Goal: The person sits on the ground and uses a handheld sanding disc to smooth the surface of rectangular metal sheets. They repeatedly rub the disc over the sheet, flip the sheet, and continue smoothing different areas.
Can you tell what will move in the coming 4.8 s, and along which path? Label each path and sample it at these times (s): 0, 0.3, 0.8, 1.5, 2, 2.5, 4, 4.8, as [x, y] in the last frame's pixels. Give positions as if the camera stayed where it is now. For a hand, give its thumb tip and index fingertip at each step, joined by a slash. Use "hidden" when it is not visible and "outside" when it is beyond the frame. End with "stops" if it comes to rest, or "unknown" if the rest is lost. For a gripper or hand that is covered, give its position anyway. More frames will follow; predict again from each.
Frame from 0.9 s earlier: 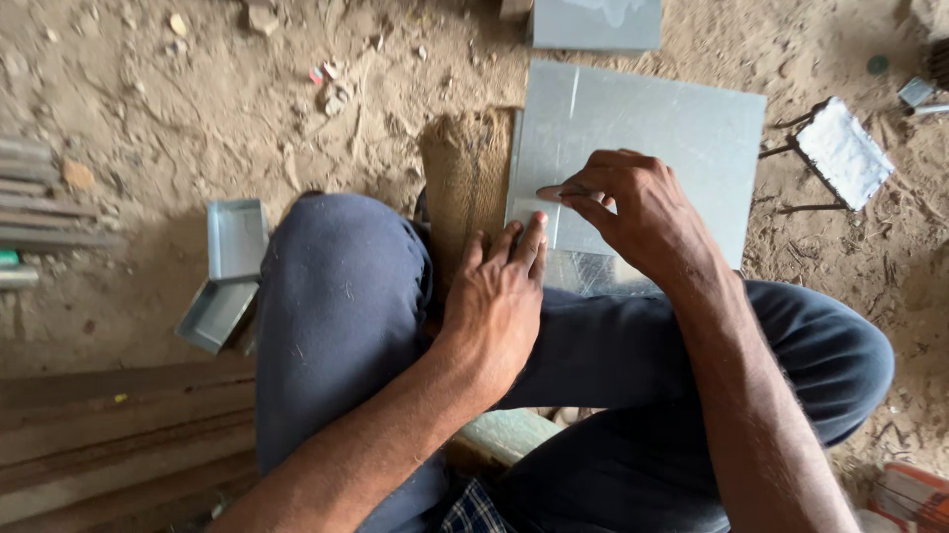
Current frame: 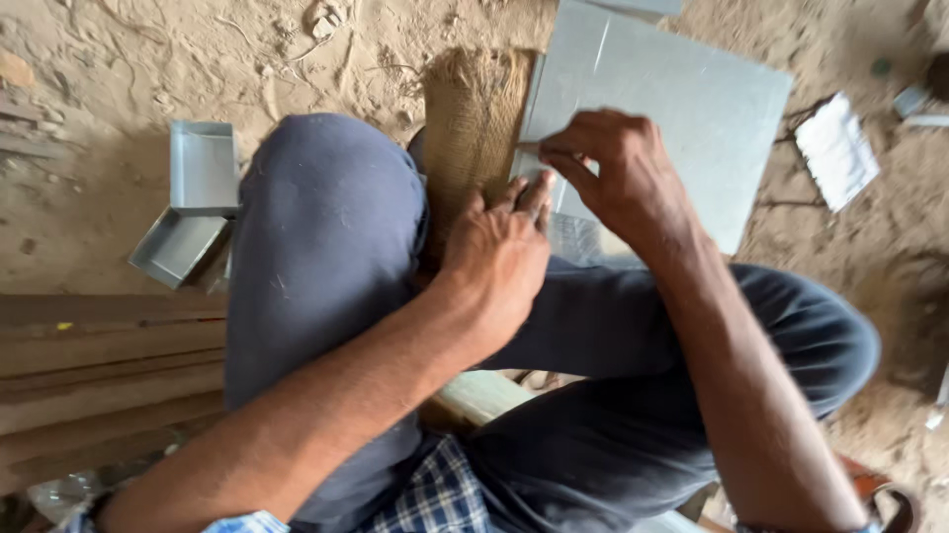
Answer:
large rectangular metal sheet: [655, 130] [655, 130] [655, 130] [655, 130] [655, 130] [655, 130] [678, 123] [663, 54]
small orange sanding disc: [546, 150] [538, 147] [545, 143] [801, 38] [804, 47] [772, 96] [842, 43] [819, 45]
small flat metal template piece: [534, 178] [536, 181] [538, 178] [539, 183] [537, 188] [508, 205] hidden [614, 267]
left hand: [519, 256]/[546, 184] [501, 240]/[539, 179] [509, 255]/[546, 195] [505, 244]/[545, 188] [511, 256]/[550, 204] [503, 263]/[521, 227] [545, 227]/[539, 235] [576, 226]/[563, 218]
right hand: [547, 155]/[548, 147] [545, 157]/[538, 145] [551, 158]/[546, 140] [767, 68]/[802, 17] [789, 59]/[838, 23] [761, 108]/[795, 69] [872, 31]/[858, 18] [851, 44]/[852, 12]

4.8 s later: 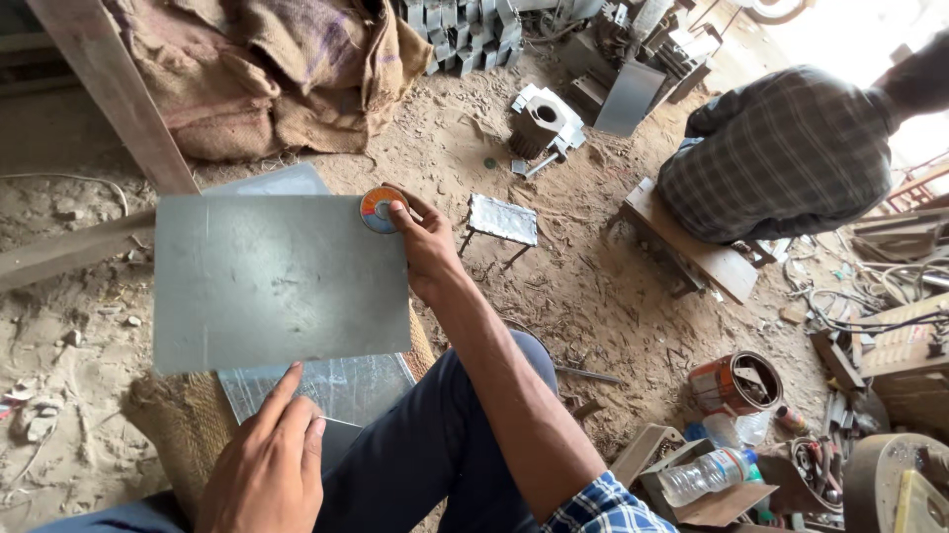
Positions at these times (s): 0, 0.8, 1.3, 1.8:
small orange sanding disc: [384, 209] [368, 243] [380, 269] [388, 285]
left hand: [320, 418]/[312, 418] [341, 418]/[329, 412] [322, 424]/[313, 420] [304, 403]/[297, 392]
right hand: [394, 201]/[385, 186] [375, 237]/[365, 204] [384, 266]/[373, 238] [391, 287]/[383, 270]

